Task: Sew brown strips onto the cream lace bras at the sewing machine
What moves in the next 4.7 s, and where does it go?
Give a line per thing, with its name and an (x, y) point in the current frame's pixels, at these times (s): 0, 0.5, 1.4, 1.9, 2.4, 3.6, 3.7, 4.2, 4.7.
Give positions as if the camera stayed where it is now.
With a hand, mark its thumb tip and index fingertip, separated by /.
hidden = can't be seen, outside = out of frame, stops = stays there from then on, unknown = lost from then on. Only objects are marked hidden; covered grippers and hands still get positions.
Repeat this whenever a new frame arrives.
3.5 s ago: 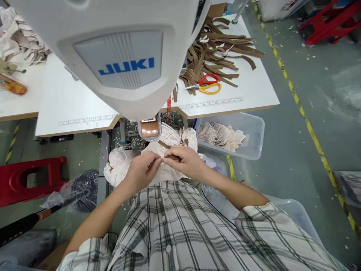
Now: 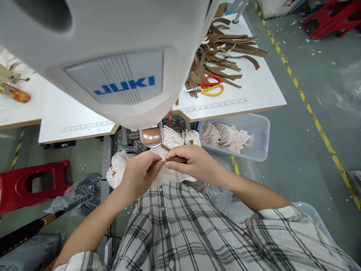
cream lace bra with brown straps: (168, 167) (168, 159) (159, 156) (169, 149) (169, 147) (163, 147) (161, 147) (139, 175) (147, 169)
left hand: (162, 161)/(161, 165) (138, 149)/(150, 142) (137, 144)/(149, 139) (146, 146)/(150, 133) (146, 145)/(149, 136) (144, 146)/(139, 138) (142, 145)/(138, 140) (132, 163)/(137, 170) (141, 156)/(144, 160)
right hand: (167, 164)/(167, 166) (157, 135)/(165, 140) (160, 144)/(163, 127) (160, 129)/(152, 126) (160, 126)/(152, 125) (162, 130)/(161, 118) (162, 131)/(162, 123) (143, 185)/(146, 177) (145, 162)/(146, 162)

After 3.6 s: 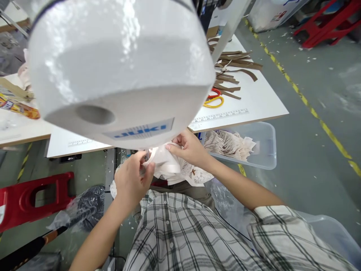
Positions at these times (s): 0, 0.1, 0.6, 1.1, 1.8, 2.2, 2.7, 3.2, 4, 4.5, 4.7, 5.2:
cream lace bra with brown straps: (169, 163) (167, 163) (146, 193) (153, 184) (155, 189) (176, 183) (178, 183) (161, 194) (155, 191) (161, 187) (165, 185) (167, 181)
red and yellow scissors: (211, 99) (211, 99) (211, 99) (211, 99) (211, 99) (211, 99) (217, 115) (172, 190) (166, 189) (183, 183) (200, 144) (207, 107)
left hand: (150, 162)/(146, 154) (149, 162)/(144, 156) (139, 180)/(144, 187) (147, 171)/(150, 174) (149, 176)/(154, 181) (154, 170)/(153, 180) (155, 169)/(157, 175) (154, 173)/(159, 182) (149, 172)/(152, 180) (144, 169)/(147, 171) (141, 169)/(144, 163) (165, 179)/(158, 184)
right hand: (167, 146)/(166, 134) (168, 147)/(167, 138) (151, 204)/(153, 194) (150, 177)/(151, 176) (154, 176)/(151, 173) (191, 134)/(182, 129) (216, 122)/(215, 112) (178, 192)/(176, 178) (172, 191)/(168, 177) (187, 183)/(181, 174) (199, 144)/(198, 136) (169, 215)/(161, 183)

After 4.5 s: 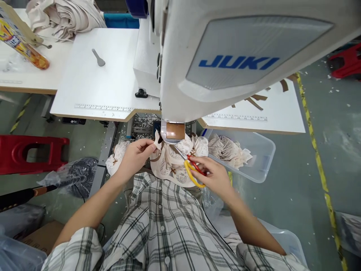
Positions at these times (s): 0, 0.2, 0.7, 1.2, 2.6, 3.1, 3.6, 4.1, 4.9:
cream lace bra with brown straps: (168, 166) (170, 165) (176, 161) (190, 155) (191, 145) (187, 145) (187, 143) (185, 151) (177, 161)
red and yellow scissors: (192, 166) (216, 135) (233, 99) stops
left hand: (154, 145)/(156, 147) (151, 144)/(154, 140) (175, 158)/(166, 162) (180, 143)/(179, 139) (171, 133)/(171, 129) (169, 131)/(169, 128) (168, 132)/(167, 127) (165, 135)/(164, 127) (169, 163)/(169, 165)
right hand: (192, 169)/(188, 159) (213, 136)/(213, 128) (172, 191)/(168, 162) (189, 125)/(190, 128) (186, 107)/(184, 110) (187, 110)/(185, 111) (188, 112)/(186, 110) (197, 117)/(192, 125) (180, 182)/(180, 184)

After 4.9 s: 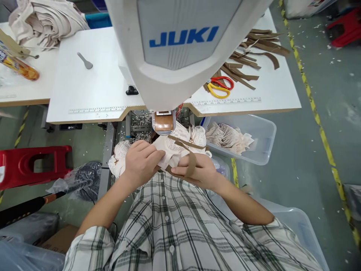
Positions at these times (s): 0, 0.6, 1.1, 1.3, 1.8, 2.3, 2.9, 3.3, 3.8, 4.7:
cream lace bra with brown straps: (171, 152) (174, 155) (175, 157) (187, 162) (169, 172) (173, 160) (177, 162) (164, 155) (152, 153) (157, 152)
left hand: (162, 155)/(163, 156) (159, 161)/(156, 161) (142, 157)/(137, 161) (174, 167)/(175, 156) (102, 130)/(110, 140) (68, 129)/(85, 140) (165, 155)/(158, 163) (161, 151)/(169, 149) (164, 160)/(162, 165) (164, 149)/(164, 146)
right hand: (175, 171)/(176, 173) (199, 162)/(203, 154) (208, 150)/(209, 146) (207, 164)/(206, 164) (183, 171)/(183, 173) (195, 153)/(195, 148) (167, 154)/(165, 156) (161, 142)/(160, 142) (165, 166)/(163, 158) (170, 153)/(166, 152)

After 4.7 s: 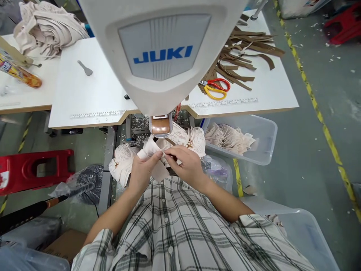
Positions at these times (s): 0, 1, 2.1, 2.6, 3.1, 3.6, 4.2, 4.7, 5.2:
cream lace bra with brown straps: (155, 154) (164, 158) (235, 161) (188, 174) (168, 184) (160, 160) (159, 151) stops
left hand: (161, 152)/(162, 149) (179, 174)/(179, 173) (163, 164)/(163, 163) (132, 153)/(133, 153) (154, 184)/(179, 175) (177, 161)/(175, 158) (171, 155)/(172, 155) (174, 155)/(175, 157) (173, 153)/(172, 153)
right hand: (168, 156)/(164, 155) (182, 174)/(185, 178) unknown

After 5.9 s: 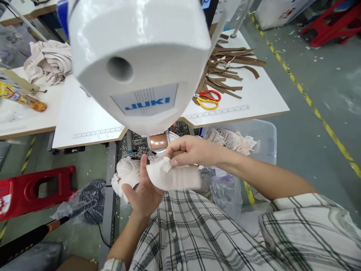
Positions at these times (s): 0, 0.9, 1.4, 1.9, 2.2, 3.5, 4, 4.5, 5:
cream lace bra with brown straps: (169, 175) (159, 152) (157, 152) (157, 152) (158, 151) (167, 153) (168, 150) (166, 150) (165, 159)
left hand: (121, 182)/(144, 154) (156, 161)/(161, 144) (161, 160)/(162, 141) (155, 161)/(160, 142) (150, 159)/(160, 146) (163, 156)/(156, 139) (164, 154)/(158, 138) (164, 156)/(157, 139) (187, 180)/(173, 158)
right hand: (171, 165)/(168, 165) (164, 140)/(162, 140) (165, 138)/(162, 140) (171, 143)/(162, 144) (169, 141)/(163, 144) unknown

